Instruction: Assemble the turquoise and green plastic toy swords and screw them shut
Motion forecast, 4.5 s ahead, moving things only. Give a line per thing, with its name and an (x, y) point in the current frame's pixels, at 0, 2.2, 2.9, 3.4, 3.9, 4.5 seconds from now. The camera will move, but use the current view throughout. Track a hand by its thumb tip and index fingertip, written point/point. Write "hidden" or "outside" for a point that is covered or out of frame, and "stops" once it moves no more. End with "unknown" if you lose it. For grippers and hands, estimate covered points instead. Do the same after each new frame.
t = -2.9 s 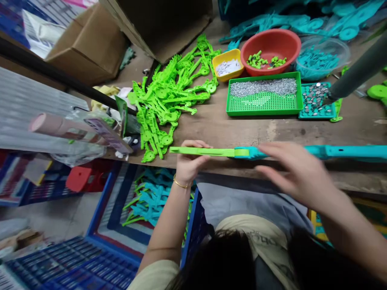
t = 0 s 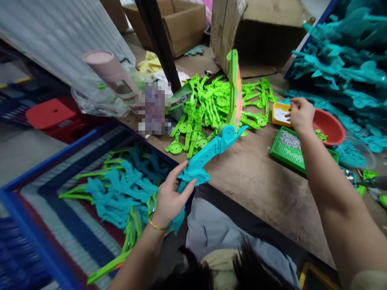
assembled turquoise and green toy sword: (206, 157) (143, 197) hidden hidden hidden hidden
turquoise sword half-shell with wires: hidden hidden hidden hidden outside (368, 252)
left hand: (194, 181)/(186, 163) (156, 192)/(155, 192) unknown

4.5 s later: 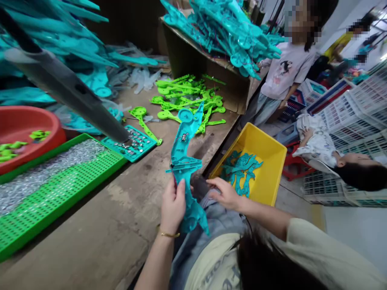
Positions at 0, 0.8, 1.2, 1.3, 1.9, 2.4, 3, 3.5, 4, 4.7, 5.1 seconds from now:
turquoise sword half-shell with wires: (183, 168) (141, 243) (128, 226) (128, 230) (129, 231) (130, 226) (120, 235) (128, 229) (102, 257) (105, 248) (132, 220)
right hand: (206, 197)/(204, 182) (131, 216)/(106, 195) (153, 205)/(149, 186) (147, 209)/(141, 188) (112, 225)/(102, 224) (118, 225)/(113, 221) (119, 223)/(115, 218) (114, 227)/(112, 228) (90, 246)/(85, 238) (170, 141)/(169, 145) (193, 117)/(189, 116)

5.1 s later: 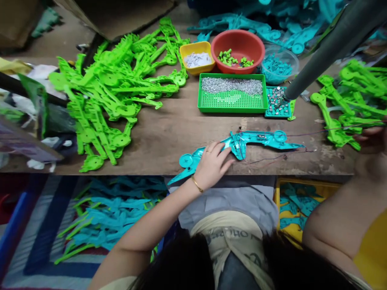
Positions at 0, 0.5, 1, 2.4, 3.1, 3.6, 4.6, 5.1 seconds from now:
turquoise sword half-shell with wires: (238, 144) (227, 143) (227, 141) (225, 144) (225, 145) (224, 145) (224, 145) (225, 149)
left hand: (233, 160)/(232, 149) (227, 162)/(230, 155) (234, 165)/(240, 159) (215, 154)/(220, 152) (213, 151)/(217, 150) (215, 152)/(216, 148) (202, 143)/(204, 145) (205, 143)/(205, 146)
right hand: outside/(385, 117) (310, 158)/(316, 161) (313, 163)/(312, 155) (245, 144)/(246, 150) (241, 141)/(242, 144) (233, 142)/(235, 145) (231, 148)/(230, 149) (232, 150)/(232, 154)

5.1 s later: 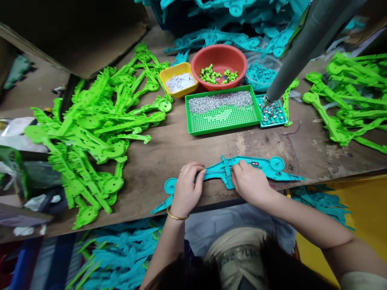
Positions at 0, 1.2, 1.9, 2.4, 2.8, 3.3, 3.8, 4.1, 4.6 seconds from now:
turquoise sword half-shell with wires: (227, 171) (222, 166) (219, 168) (227, 178) (228, 179) (227, 184) stops
left hand: (204, 171)/(205, 173) (195, 168)/(198, 170) (214, 166)/(217, 166) (225, 173)/(226, 175) (136, 182)/(139, 181) (113, 204)/(112, 205) (131, 210)/(135, 207) (157, 236)/(141, 220) (103, 203)/(108, 198)
right hand: (235, 171)/(236, 173) (248, 169)/(240, 160) (238, 172)/(234, 170) (232, 183)/(227, 163) (242, 179)/(237, 158) (260, 193)/(264, 193) (219, 178)/(213, 160) (154, 220)/(154, 221) (192, 179)/(193, 177)

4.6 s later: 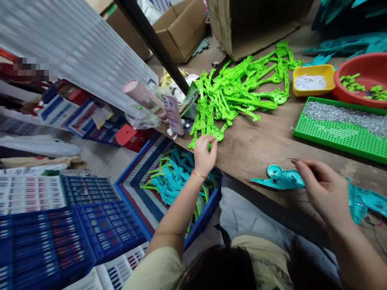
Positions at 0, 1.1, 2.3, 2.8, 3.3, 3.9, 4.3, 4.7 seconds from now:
turquoise sword half-shell with wires: (354, 201) (354, 201) (354, 201) (354, 201) (354, 201) (348, 192) (353, 194) (356, 195)
green plastic blade arm: hidden (262, 169) (267, 161) (265, 163) (258, 162) stops
left hand: (217, 139)/(218, 138) (285, 185)/(291, 184) (288, 190)/(291, 175) (280, 173)/(276, 160) (252, 158)/(252, 158) (247, 152)/(250, 152) (248, 151)/(250, 152) (251, 148)/(251, 149)
right hand: (293, 164)/(289, 163) (322, 165)/(316, 169) (322, 165)/(316, 170) (285, 168)/(279, 167) (261, 160)/(258, 161) (253, 172)/(253, 168) (261, 171)/(258, 168) (263, 169)/(262, 166)

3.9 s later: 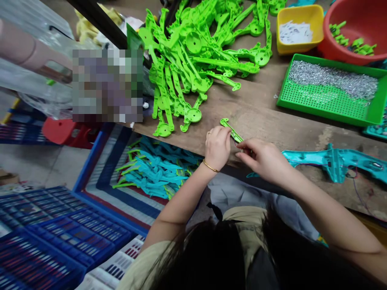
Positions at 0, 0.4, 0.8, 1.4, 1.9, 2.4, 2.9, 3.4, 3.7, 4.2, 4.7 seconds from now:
green plastic blade arm: (241, 141) (242, 141) (243, 139) (244, 138) (248, 136) (247, 142) (250, 146) (244, 150) (243, 150) (240, 150) (242, 152)
left hand: (229, 133)/(232, 132) (230, 131)/(232, 132) (233, 127)/(233, 129) (234, 127)/(235, 130) (241, 124)/(240, 125) (239, 138)/(239, 134) (242, 141)/(249, 136) (238, 146)/(244, 142) (238, 148)/(243, 143) (238, 144)/(240, 146) (240, 145)/(240, 146)
right hand: (239, 155)/(237, 150) (246, 152)/(243, 148) (249, 150)/(246, 146) (248, 149)/(244, 145) (248, 149)/(244, 144) (252, 152)/(248, 151) (260, 149)/(251, 145) (249, 144)/(246, 146) (244, 142)/(244, 148) (248, 152)/(247, 154) (251, 155)/(251, 157)

